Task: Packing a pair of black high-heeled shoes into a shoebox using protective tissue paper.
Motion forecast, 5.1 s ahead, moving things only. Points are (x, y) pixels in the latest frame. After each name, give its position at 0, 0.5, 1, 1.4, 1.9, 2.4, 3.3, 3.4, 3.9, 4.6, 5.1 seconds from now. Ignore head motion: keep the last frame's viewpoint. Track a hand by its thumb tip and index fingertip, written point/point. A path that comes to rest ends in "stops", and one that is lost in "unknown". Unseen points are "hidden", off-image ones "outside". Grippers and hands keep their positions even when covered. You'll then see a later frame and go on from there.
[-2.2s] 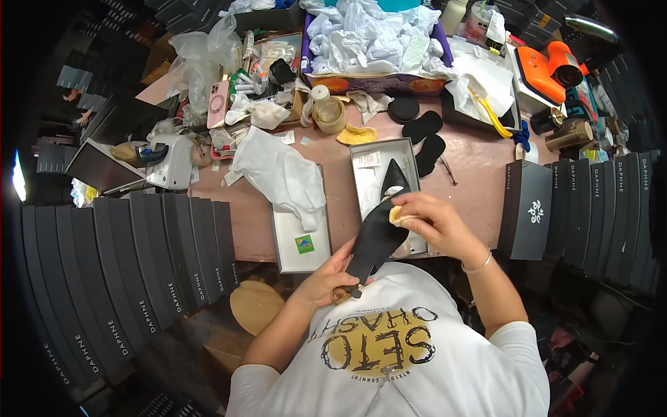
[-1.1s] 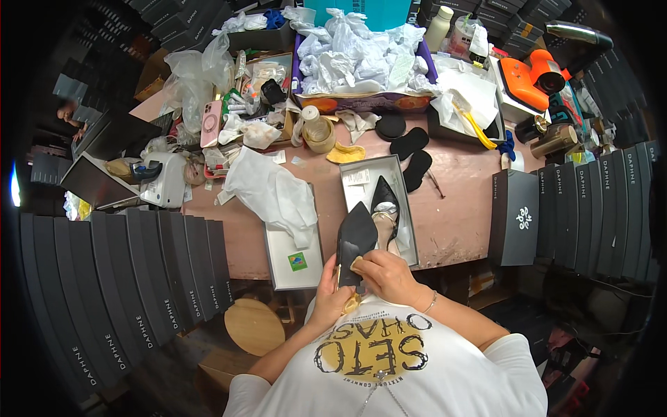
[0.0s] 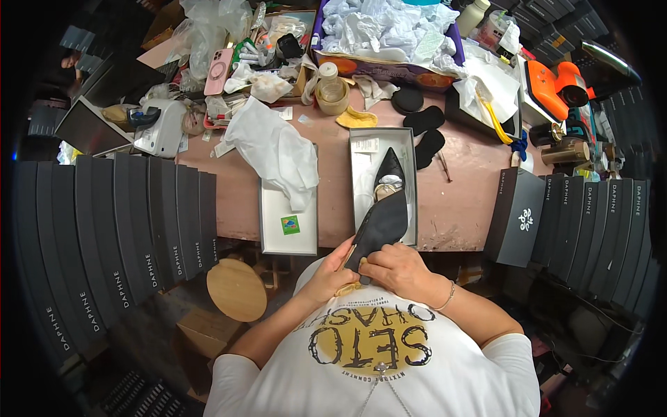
black high-heeled shoe: (379, 229) (382, 226) (363, 205) (341, 189) (324, 155) (328, 168) (363, 208) (373, 213) (376, 218) (362, 240) (365, 214)
small yellowish cleaning cloth: (363, 265) (355, 253) (380, 228) (379, 136) (334, 70) (413, 66) (361, 232) (361, 244) (357, 240) (357, 210) (356, 255)
clear plastic bottle with white cap: (330, 84) (330, 84) (330, 84) (330, 84) (324, 90) (367, 73) (329, 87) stops
left hand: (355, 277)/(364, 236) (357, 277)/(367, 237) (348, 257)/(346, 213) (333, 226)/(328, 195) (322, 206)/(310, 167) (328, 224)/(314, 182) (351, 260)/(345, 218) (355, 264)/(353, 223) (358, 269)/(360, 228) (369, 278)/(353, 220) (371, 284)/(351, 216)
right hand: (374, 279)/(365, 269) (369, 272)/(359, 262) (388, 234)/(386, 231) (376, 118)/(372, 120) (334, 85)/(328, 71) (394, 68)/(407, 60) (374, 245)/(359, 229) (374, 263)/(361, 249) (365, 261)/(357, 252) (368, 223)/(365, 214) (360, 260)/(360, 247)

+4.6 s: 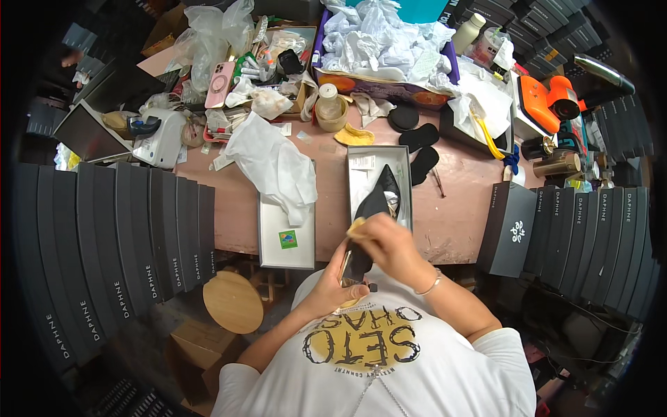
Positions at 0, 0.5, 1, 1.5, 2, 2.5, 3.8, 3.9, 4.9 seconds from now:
black high-heeled shoe: (361, 255) (364, 230) (360, 232) (362, 230) (365, 232) (365, 233) (363, 227) (364, 225) (363, 232)
small yellowish cleaning cloth: (356, 226) (355, 269) (357, 256) (356, 259) (354, 265) (353, 270) (363, 247) (361, 239) (358, 232)
left hand: (368, 291)/(351, 235) (370, 297)/(349, 232) (367, 295)/(352, 238) (368, 294)/(355, 239) (366, 295)/(353, 240) (367, 296)/(353, 241) (359, 292)/(349, 237) (360, 292)/(351, 238) (354, 289)/(356, 244)
right hand: (366, 239)/(364, 231) (358, 275)/(359, 262) (361, 265)/(360, 258) (363, 265)/(360, 257) (362, 271)/(358, 260) (364, 274)/(359, 265) (366, 259)/(364, 249) (362, 255)/(359, 245) (362, 251)/(360, 244)

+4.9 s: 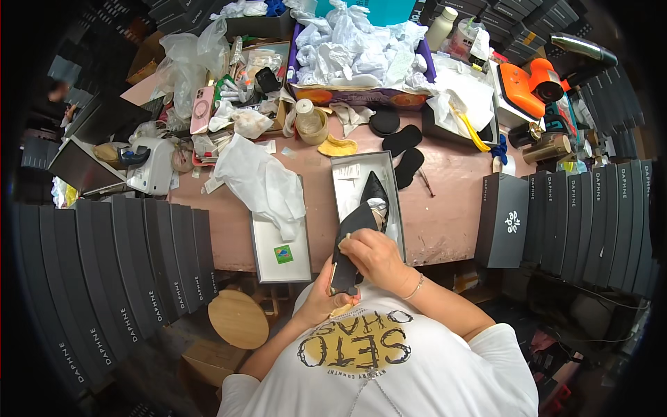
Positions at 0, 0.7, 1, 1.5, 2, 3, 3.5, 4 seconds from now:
black high-heeled shoe: (350, 242) (348, 231) (350, 235) (332, 227) (328, 201) (330, 192) (343, 197) (351, 228)
small yellowish cleaning cloth: (345, 243) (347, 252) (339, 258) (370, 164) (335, 125) stops
black oval pad: (407, 168) (407, 168) (407, 168) (407, 168) (409, 161) (380, 126) (331, 224) (402, 162)
left hand: (345, 299)/(346, 254) (339, 299)/(338, 245) (343, 300)/(341, 249) (324, 264)/(322, 238) (327, 249)/(317, 212) (305, 216)/(317, 199) (313, 235)/(331, 220) (310, 258)/(333, 236)
right hand: (351, 260)/(348, 254) (355, 266)/(352, 259) (348, 281)/(342, 277) (365, 167)/(367, 157) (407, 180)/(395, 154) (379, 139)/(379, 122) (348, 221)/(338, 209) (407, 169)/(408, 158)

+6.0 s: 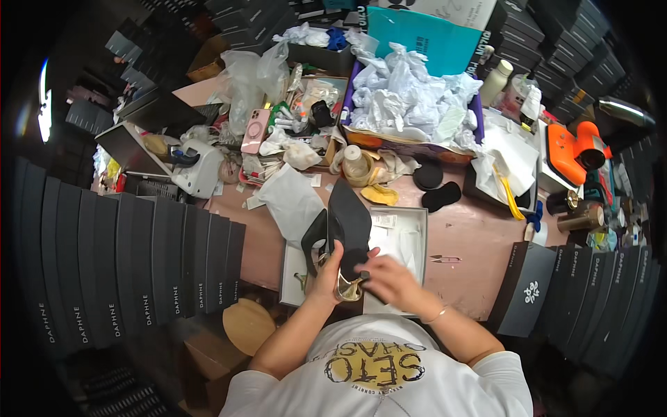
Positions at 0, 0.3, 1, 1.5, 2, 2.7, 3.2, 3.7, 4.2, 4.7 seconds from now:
black high-heeled shoe: (349, 229) (366, 249) (373, 240) (324, 229) (304, 214) (308, 216) (300, 206) (384, 240) (370, 264) (376, 258)
black oval pad: (354, 263) (378, 221) (451, 240) (348, 286) (370, 294) (327, 288) (366, 292) (363, 289) (359, 286) (366, 287)
left hand: (336, 239)/(365, 242) (356, 261)/(374, 265) (356, 255)/(375, 266) (322, 239)/(346, 245) (298, 233)/(332, 231) (292, 223)/(329, 212) (294, 224)/(319, 221) (314, 248)/(322, 220) (341, 257)/(337, 226) (306, 267)/(290, 253)
right hand: (369, 286)/(361, 271) (379, 235)/(378, 228) (453, 233)/(454, 229) (360, 305)/(350, 293) (374, 301)/(363, 286) (340, 309)/(322, 291) (374, 297)/(368, 278) (388, 258)/(380, 253) (386, 279)/(372, 283) (397, 282)/(376, 291)

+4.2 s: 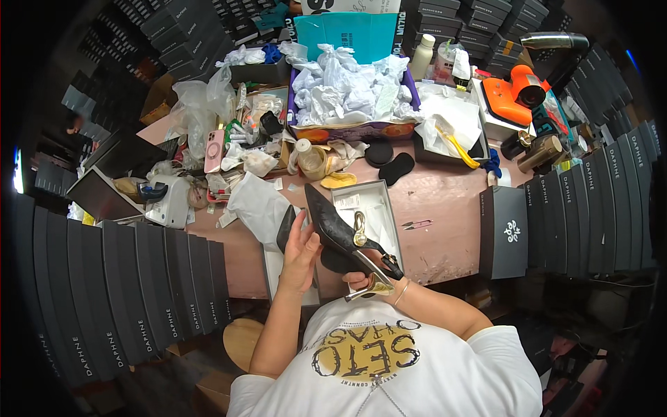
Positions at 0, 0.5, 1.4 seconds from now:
black high-heeled shoe: (285, 234) (285, 234) (247, 247)
black high-heeled shoe: (342, 236) (347, 231) (356, 228)
black oval pad: (338, 261) (346, 262) (358, 257)
left hand: (313, 234)/(304, 212) (288, 267)/(270, 258) (292, 256)/(316, 242)
right hand: (361, 248)/(349, 254) (374, 250)/(356, 263) (367, 259)/(359, 244)

